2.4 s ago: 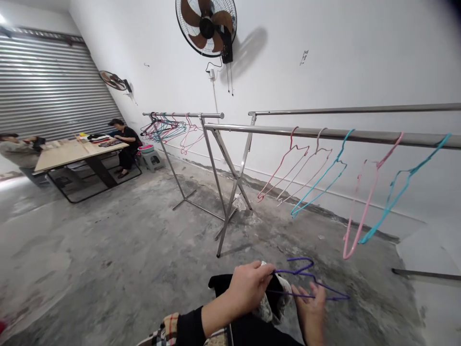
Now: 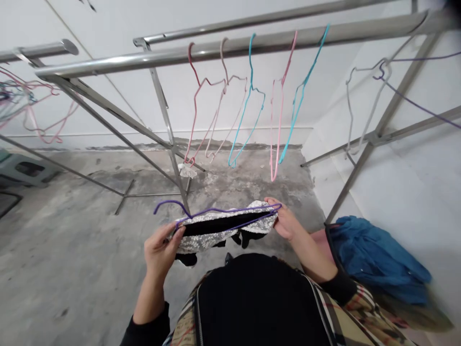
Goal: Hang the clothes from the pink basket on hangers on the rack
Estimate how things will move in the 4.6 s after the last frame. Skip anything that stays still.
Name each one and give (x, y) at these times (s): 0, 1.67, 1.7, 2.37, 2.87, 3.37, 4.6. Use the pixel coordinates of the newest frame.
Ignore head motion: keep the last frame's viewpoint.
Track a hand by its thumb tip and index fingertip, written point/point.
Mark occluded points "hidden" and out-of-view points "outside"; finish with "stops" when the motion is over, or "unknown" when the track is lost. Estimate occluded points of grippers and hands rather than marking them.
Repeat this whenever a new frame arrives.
black top with white lace collar: (220, 234) (247, 223) (248, 222) (238, 219) (246, 231) (253, 216) (194, 221)
purple hanger: (216, 217) (230, 234) (226, 232) (224, 225) (245, 210) (246, 193) (137, 167)
right hand: (268, 201)/(266, 200) (268, 204)/(269, 205) (267, 204)/(269, 206) (254, 231)/(259, 229) (281, 210)/(277, 210) (283, 202)/(275, 196) (231, 224)/(226, 218)

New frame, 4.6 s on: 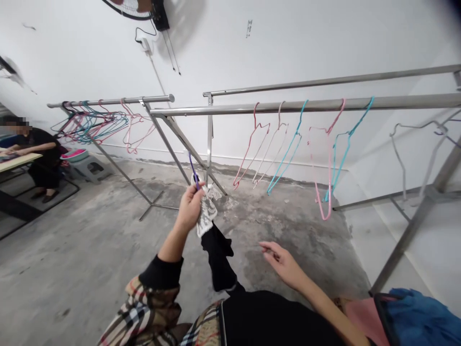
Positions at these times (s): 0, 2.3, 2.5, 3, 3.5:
black top with white lace collar: (214, 242) (216, 196) stops
blue ruffled garment: (421, 319) outside outside outside hidden
dark pink hanger with green tip: (252, 151) hidden hidden outside (294, 154)
right hand: (265, 253)/(258, 246) outside outside outside outside

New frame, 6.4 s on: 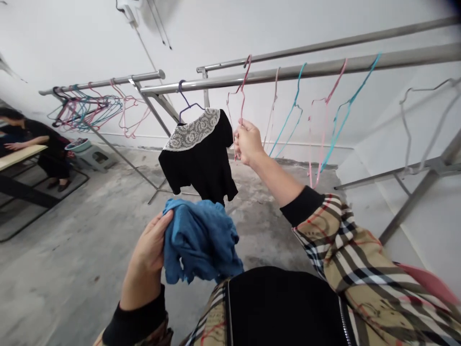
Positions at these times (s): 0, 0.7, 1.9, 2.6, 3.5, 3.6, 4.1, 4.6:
blue ruffled garment: (200, 240) (213, 224) (254, 248) (252, 240) (269, 238) (267, 238) (268, 238) (274, 240)
dark pink hanger with green tip: (237, 111) (267, 235) (303, 230) (269, 225) (289, 226) (289, 225) (271, 220) (263, 214)
left hand: (177, 209)/(178, 213) (188, 196)/(193, 194) (249, 222)/(257, 209) (231, 221)/(232, 212) (225, 208)/(230, 205) (225, 207)/(230, 206) (221, 207)/(227, 206) (225, 210)/(225, 206)
right hand: (237, 120)/(234, 118) (286, 232)/(280, 238) (264, 252)/(266, 235) (305, 227)/(295, 219) (331, 221)/(322, 227) (331, 220)/(324, 227) (331, 222)/(330, 233) (343, 224)/(331, 226)

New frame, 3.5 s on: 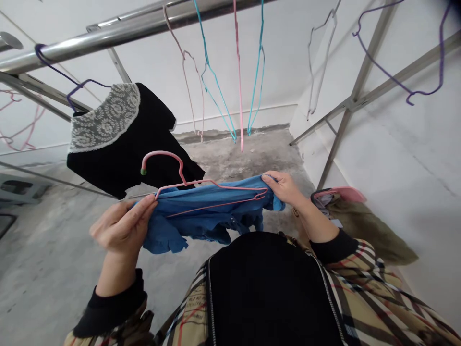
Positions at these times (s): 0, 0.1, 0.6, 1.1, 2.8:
blue ruffled garment: (209, 211) (206, 212) (206, 212) (214, 211) (160, 177)
dark pink hanger with green tip: (205, 197) (204, 196) (199, 195) (189, 192) (71, 81)
left hand: (154, 200)/(152, 196) (152, 199)/(151, 197) (146, 201)/(148, 198) (157, 201)/(155, 198) (99, 135)/(107, 129)
right hand: (262, 176)/(261, 183) (262, 175)/(262, 183) (263, 177)/(267, 187) (269, 176)/(266, 180) (254, 196)/(248, 186)

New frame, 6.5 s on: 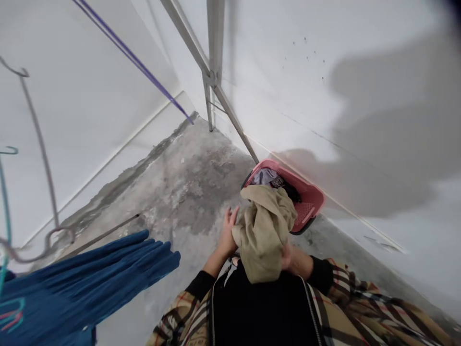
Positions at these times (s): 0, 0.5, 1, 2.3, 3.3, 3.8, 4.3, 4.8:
pale pink hanger: (36, 173) (36, 173) (36, 173) (36, 173) (108, 180) (137, 183) (218, 234) (225, 234)
left hand: (249, 229)/(239, 208) (143, 293)/(147, 280) unknown

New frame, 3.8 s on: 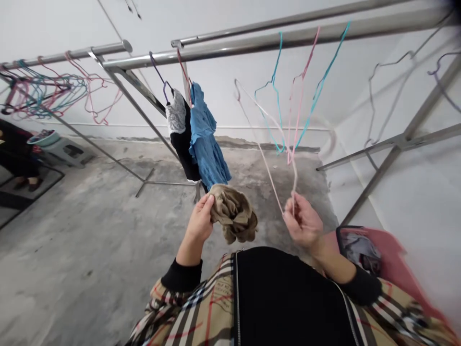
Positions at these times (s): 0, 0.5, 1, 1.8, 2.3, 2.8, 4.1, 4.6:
khaki garment: (234, 213) (241, 207) (261, 218) (274, 220) (260, 221) (265, 213) (276, 211) (276, 216)
pale pink hanger: (274, 149) (282, 228) (291, 234) (285, 210) (282, 209) (269, 201) (265, 203) (264, 207)
left hand: (217, 196)/(220, 194) (229, 184)/(230, 183) (275, 233)/(283, 231) (252, 202)/(262, 198) (247, 199)/(255, 195) (223, 195)/(229, 190) (233, 198)/(234, 197) (230, 187)/(231, 186)
right hand: (281, 212)/(285, 191) (304, 231)/(291, 231) (289, 214)/(291, 229) (298, 218)/(301, 209) (285, 216)/(282, 211) unknown

